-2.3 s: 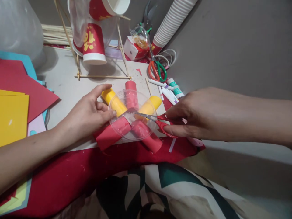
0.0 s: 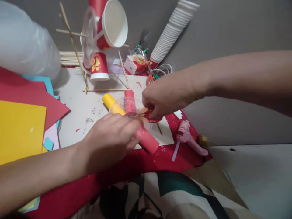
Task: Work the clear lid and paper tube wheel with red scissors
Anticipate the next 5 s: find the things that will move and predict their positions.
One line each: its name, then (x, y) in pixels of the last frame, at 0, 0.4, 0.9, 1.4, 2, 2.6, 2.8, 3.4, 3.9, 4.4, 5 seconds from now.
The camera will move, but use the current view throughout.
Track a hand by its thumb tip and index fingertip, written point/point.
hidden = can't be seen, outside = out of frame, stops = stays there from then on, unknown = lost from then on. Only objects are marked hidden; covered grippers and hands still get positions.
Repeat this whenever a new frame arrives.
clear lid wheel with red and yellow paper tubes: (130, 119) (136, 120) (135, 123) (136, 124) (131, 123) (126, 118) (126, 119) (130, 119) (125, 119) (127, 118) (128, 119)
small red scissors: (147, 114) (141, 109) (147, 109) (141, 103) (136, 102) (121, 104) (119, 104) (119, 104) (118, 106) (118, 119) (130, 110)
left hand: (134, 135)/(137, 126) (139, 119)/(143, 103) (140, 113)/(144, 106) (138, 113)/(139, 113) (142, 116)/(136, 114) (128, 109)/(126, 108) (123, 111)/(130, 101) (125, 113)/(128, 110) (131, 117)/(128, 116) (129, 122)/(129, 119) (138, 117)/(134, 115)
right hand: (149, 119)/(163, 111) (150, 111)/(151, 106) (146, 107)/(148, 105) (150, 84)/(147, 92) (147, 132)/(138, 130) (142, 136)/(137, 129) (141, 136)/(136, 129) (135, 136)/(129, 124) (128, 139)/(122, 124) (130, 138)/(125, 126) (131, 137)/(128, 130)

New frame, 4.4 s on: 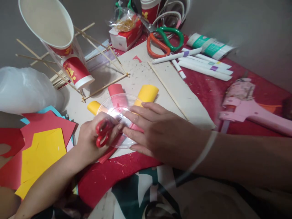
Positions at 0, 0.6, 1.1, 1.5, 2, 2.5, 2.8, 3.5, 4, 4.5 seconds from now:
clear lid wheel with red and yellow paper tubes: (123, 120) (125, 120) (122, 123) (116, 129) (123, 126) (125, 125) (124, 126) (124, 125) (124, 126) (119, 130)
small red scissors: (105, 131) (115, 115) (129, 121) (126, 121) (117, 123) (130, 117) (123, 117) (117, 111) (126, 112) (119, 125)
left hand: (121, 127)/(117, 126) (129, 118)/(122, 120) (124, 125)/(122, 126) (118, 131)/(118, 118) (130, 142)/(127, 109) (131, 140)/(126, 104) (131, 141)/(127, 107) (131, 142)/(126, 104) (129, 141)/(127, 110) (125, 135)/(124, 109)
right hand: (130, 142)/(124, 130) (132, 142)/(129, 132) (125, 134)/(127, 118) (121, 122)/(118, 123) (116, 127)/(117, 131) (125, 119)/(125, 122) (123, 122)/(120, 125) (117, 120)/(118, 119) (117, 120)/(122, 116) (119, 149)/(107, 131)

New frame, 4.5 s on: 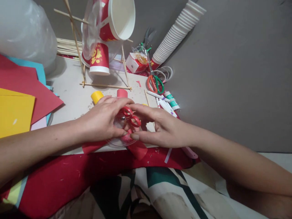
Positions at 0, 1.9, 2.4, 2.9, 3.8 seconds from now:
clear lid wheel with red and yellow paper tubes: (121, 123) (122, 126) (119, 125) (116, 125) (114, 127)
small red scissors: (130, 117) (130, 98) (128, 95) (125, 94) (119, 82)
wooden skewer: (147, 99) hidden (158, 99) (149, 106) (148, 95)
left hand: (126, 129)/(133, 108) (130, 112)/(132, 118) (127, 108)/(129, 118) (124, 107)/(119, 111) (122, 97)/(121, 105)

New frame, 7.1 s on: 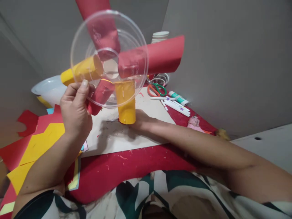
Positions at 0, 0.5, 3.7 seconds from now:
clear lid wheel with red and yellow paper tubes: (110, 61) (112, 75) (141, 109)
left hand: (90, 80)/(87, 91) (93, 84)/(92, 93) (126, 106)/(122, 108)

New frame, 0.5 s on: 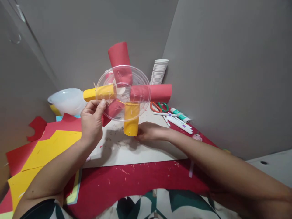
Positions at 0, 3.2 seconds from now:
clear lid wheel with red and yellow paper tubes: (123, 93) (145, 123)
left hand: (106, 99)/(104, 106) (132, 119)/(128, 120)
right hand: (138, 138)/(142, 137) (169, 120)/(174, 113)

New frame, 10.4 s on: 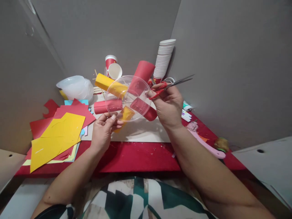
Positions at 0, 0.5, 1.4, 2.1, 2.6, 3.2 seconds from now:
clear lid wheel with red and yellow paper tubes: (128, 99) (134, 103) (126, 111) (124, 116) stops
small red scissors: (165, 88) (161, 86) (154, 91) (161, 87) (157, 95) (145, 136)
left hand: (117, 115)/(116, 114) (110, 111)/(109, 117) (117, 117)/(109, 100) (115, 118)/(110, 102) (116, 118)/(110, 103) (116, 118)/(110, 105)
right hand: (145, 92)/(152, 89) (149, 94)/(153, 90) (140, 98)/(145, 95) (149, 88)/(153, 93) (149, 99)/(148, 108) (145, 133)/(146, 151)

